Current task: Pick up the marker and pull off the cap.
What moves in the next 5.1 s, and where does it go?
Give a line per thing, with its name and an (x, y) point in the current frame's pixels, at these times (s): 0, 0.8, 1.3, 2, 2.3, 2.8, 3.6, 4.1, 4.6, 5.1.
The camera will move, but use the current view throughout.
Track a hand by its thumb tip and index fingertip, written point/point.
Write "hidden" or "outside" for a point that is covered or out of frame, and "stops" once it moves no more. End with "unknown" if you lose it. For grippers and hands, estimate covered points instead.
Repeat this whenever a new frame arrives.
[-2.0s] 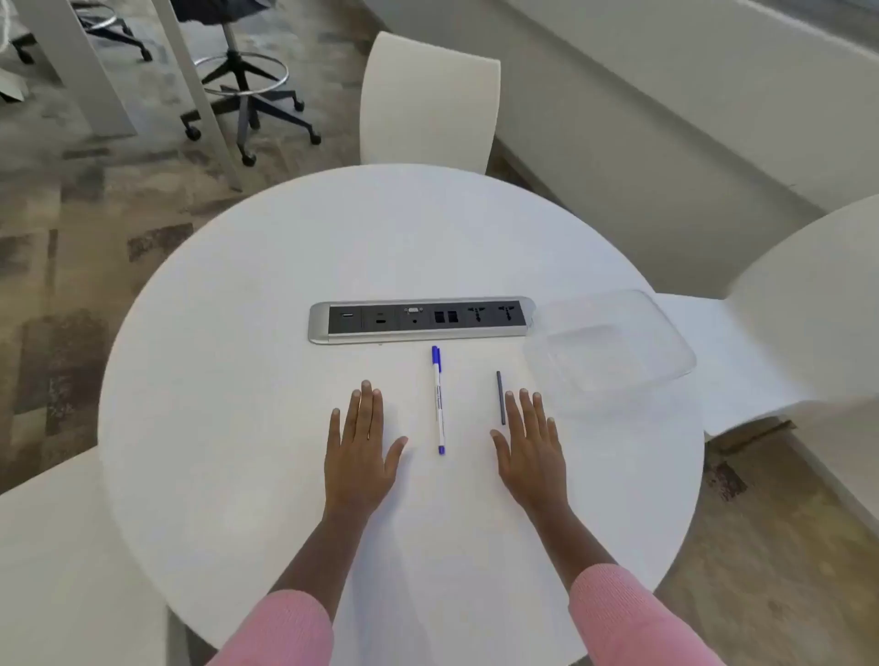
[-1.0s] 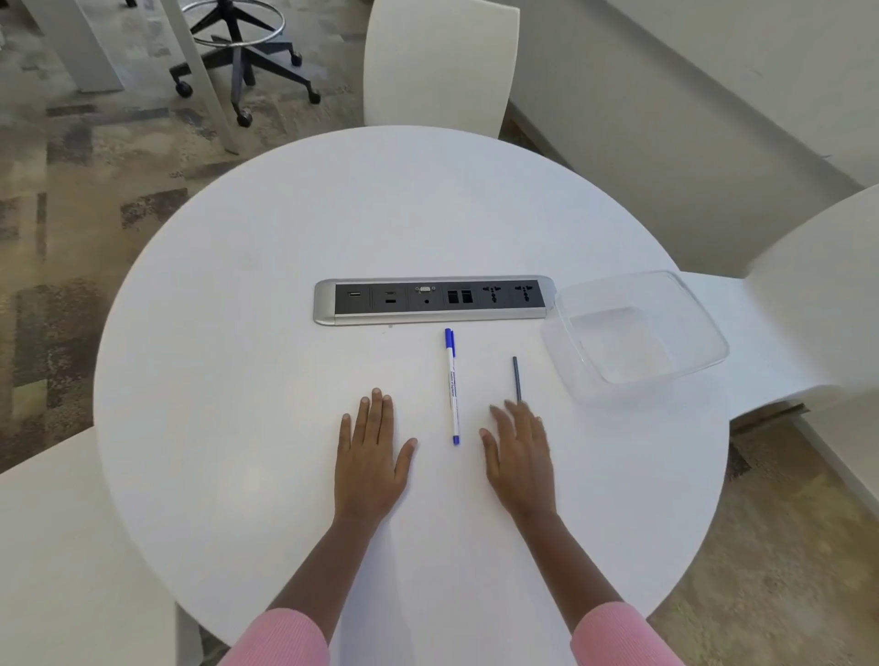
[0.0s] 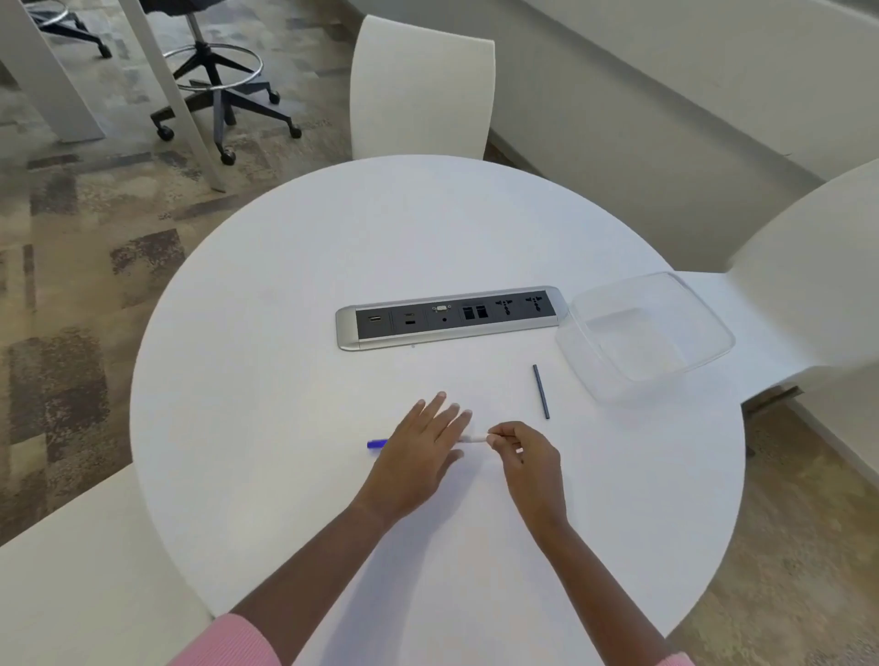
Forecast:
white marker with blue cap: (439, 441) (433, 434) (445, 418) (455, 427) (459, 421) (462, 413) stops
small blue end cap: hidden (501, 439) (511, 438) (525, 436) (530, 432) (538, 425) (536, 421) (539, 423) (542, 424) hidden
left hand: (452, 459)/(459, 420) (435, 450)/(454, 445) (447, 443)/(467, 436) (458, 448)/(477, 438) (458, 447)/(482, 437) (473, 434)/(489, 426) (467, 432)/(484, 423) (469, 430)/(489, 423) (478, 430)/(492, 422) (471, 425)/(487, 418)
right hand: (494, 435)/(486, 436) (507, 442)/(509, 444) (519, 433)/(510, 450) (526, 438)/(535, 447) (529, 439)/(537, 462) (539, 431)/(554, 436) (538, 432)/(547, 432) (536, 421)/(547, 448) (540, 425)/(547, 431) (535, 419)/(532, 434)

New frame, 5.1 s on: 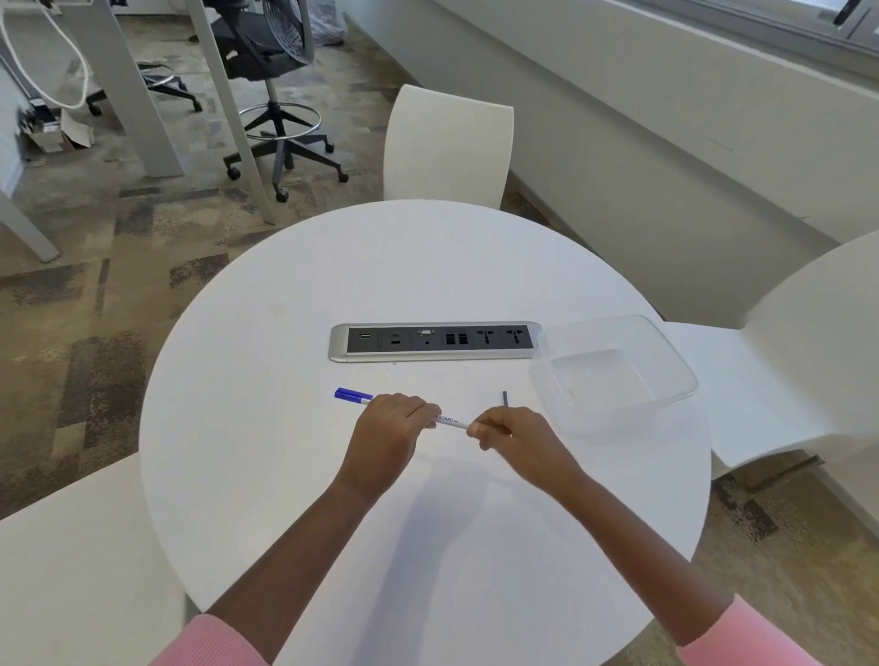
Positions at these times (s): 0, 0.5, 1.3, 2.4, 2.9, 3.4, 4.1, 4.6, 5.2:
right hand: (471, 428)/(469, 442) (475, 427)/(474, 441) (476, 433)/(481, 439) (472, 429)/(475, 459) (481, 451)/(482, 448) (470, 434)/(468, 434) (472, 439)/(466, 427) (484, 430)/(478, 431) (482, 431)/(474, 426)

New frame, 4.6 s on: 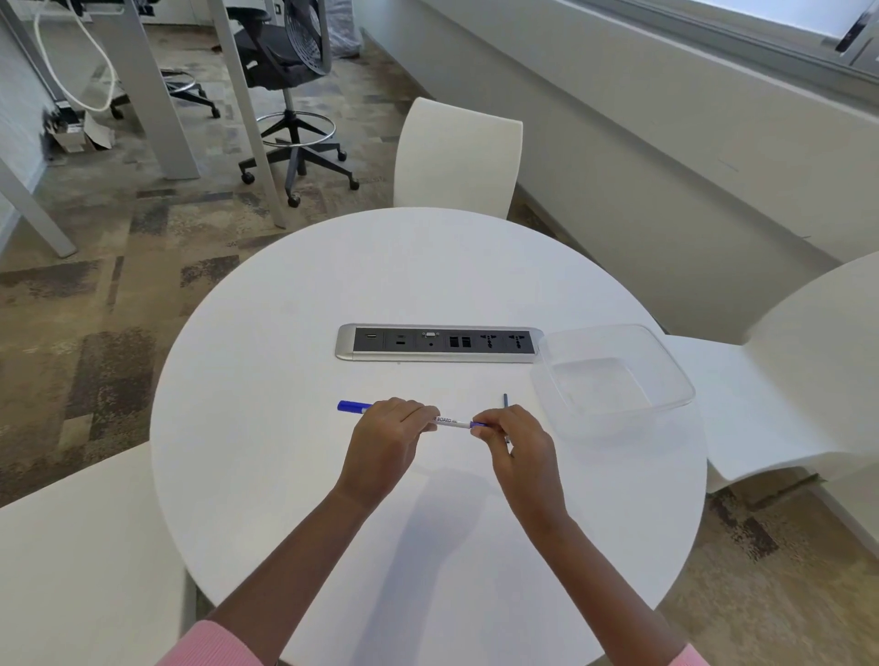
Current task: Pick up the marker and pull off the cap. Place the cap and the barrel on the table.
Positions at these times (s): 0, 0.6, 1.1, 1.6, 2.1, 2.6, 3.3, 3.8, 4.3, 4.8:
white marker with blue cap: (412, 416) (409, 413) (408, 411) (405, 412) (407, 407) (405, 407) (405, 407) (406, 409) (386, 405) (381, 412)
left hand: (421, 431)/(429, 423) (418, 428)/(426, 419) (418, 427)/(425, 419) (415, 425)/(424, 420) (417, 420)/(428, 415) (414, 422)/(423, 418) (414, 423)/(423, 415) (417, 424)/(427, 419) (402, 421)/(413, 417) (401, 430)/(408, 424)
right hand: (483, 425)/(477, 426) (481, 426)/(474, 421) (475, 427)/(470, 416) (472, 418)/(468, 422) (477, 414)/(470, 417) (482, 423)/(474, 419) (472, 430)/(469, 419) (482, 418)/(474, 424) (497, 414)/(484, 441) (498, 430)/(491, 441)

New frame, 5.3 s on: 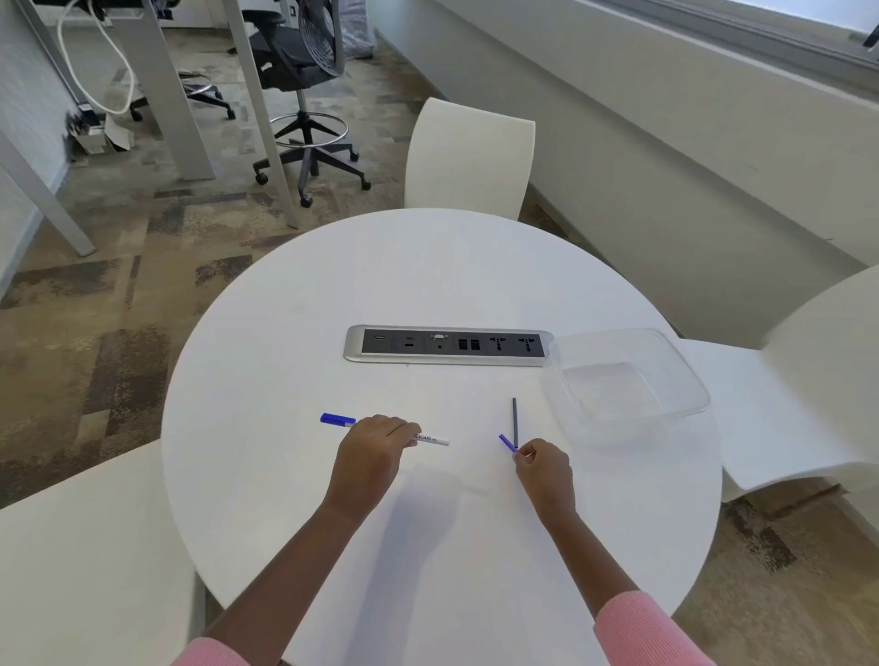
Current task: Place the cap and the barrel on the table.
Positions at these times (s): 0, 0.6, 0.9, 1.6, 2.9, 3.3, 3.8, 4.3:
white marker with blue cap: (385, 430) (389, 431) (427, 437) (487, 430) (481, 421) (482, 418) (491, 354) (480, 433)
thin dark ink barrel: hidden hidden hidden hidden hidden (453, 438) (441, 408) (441, 408)
left hand: (403, 453)/(413, 445) (402, 454)/(411, 450) (412, 459)/(437, 455) (409, 434)/(409, 403) (405, 448)/(387, 434) (402, 455)/(386, 435) stops
right hand: (523, 458)/(518, 463) (495, 451)/(490, 458) (453, 430)/(437, 447) (482, 425)/(479, 425) (474, 425)/(473, 425) (478, 417)/(477, 415) (483, 357)/(477, 356) (475, 421)/(481, 419)

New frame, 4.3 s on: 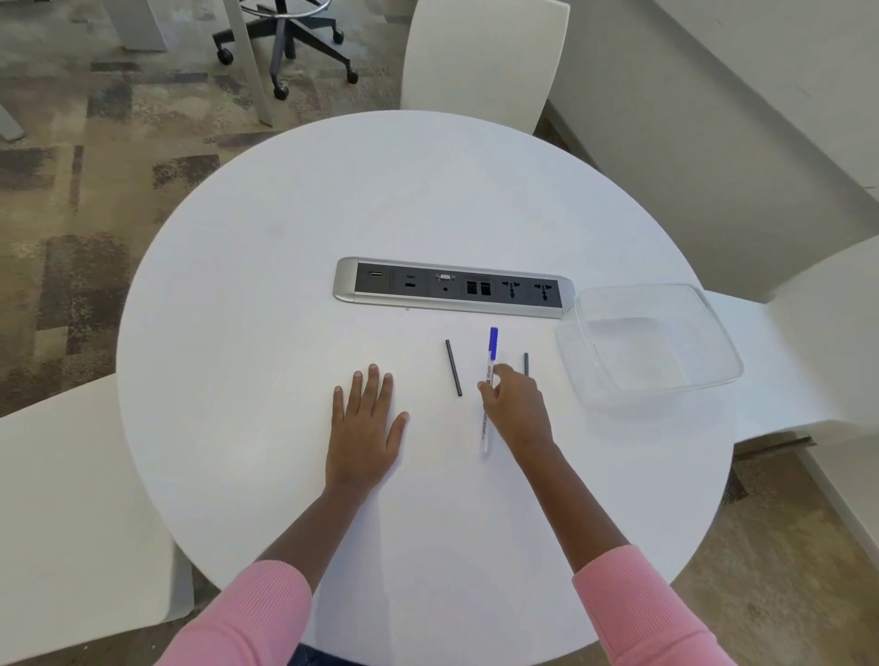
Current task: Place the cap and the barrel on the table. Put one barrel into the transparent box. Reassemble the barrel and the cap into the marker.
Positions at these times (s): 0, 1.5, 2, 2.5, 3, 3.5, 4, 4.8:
thin dark ink barrel: (453, 368) (449, 357) (547, 338) (639, 326) (619, 349) stops
left hand: (401, 415)/(384, 389) (399, 415)/(382, 390) (405, 401)/(384, 393) (444, 383)/(426, 355) (443, 387)/(430, 352) (456, 391)/(431, 356) (438, 395)/(432, 359) (425, 410)/(423, 372)
right hand: (486, 380)/(492, 376) (463, 367)/(457, 363) (554, 353)/(543, 344) (653, 331)/(639, 327) (639, 343)/(625, 337) (642, 326)/(631, 323) (563, 330)/(551, 329) (482, 414)/(480, 397)

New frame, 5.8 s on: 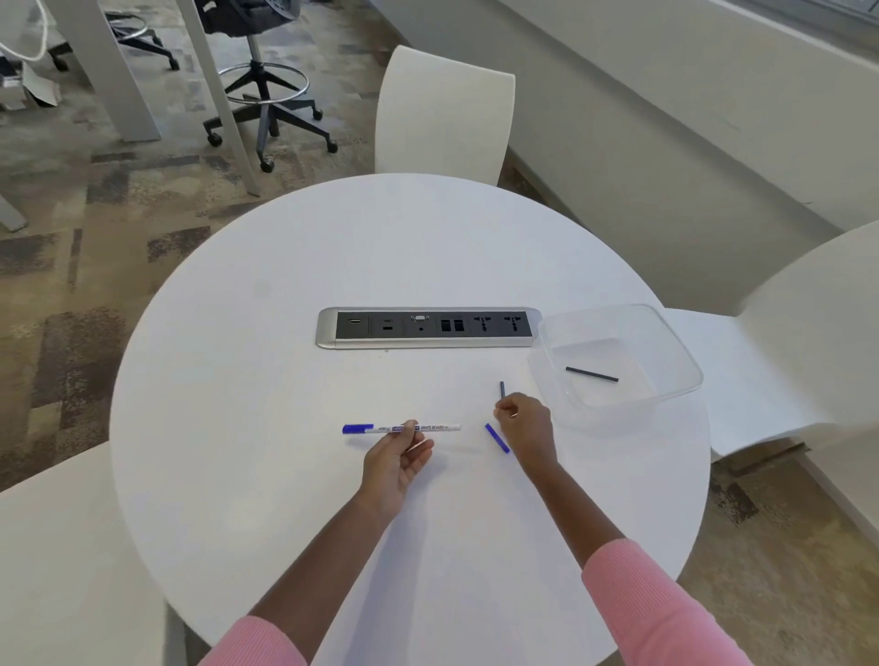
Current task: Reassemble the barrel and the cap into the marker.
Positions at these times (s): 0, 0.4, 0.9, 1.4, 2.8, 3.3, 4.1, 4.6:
small blue end cap: (497, 438) (497, 438) (497, 438) hidden hidden (495, 435) (466, 419) (470, 423)
thin dark ink barrel: (503, 395) (502, 397) (496, 393) (480, 401) hidden hidden hidden hidden
right hand: (506, 412)/(499, 410) (515, 415)/(507, 420) (492, 399)/(492, 393) (470, 402)/(471, 397) (469, 410)/(461, 384) (510, 447)/(511, 440) (481, 430)/(475, 423) (488, 430)/(478, 423)

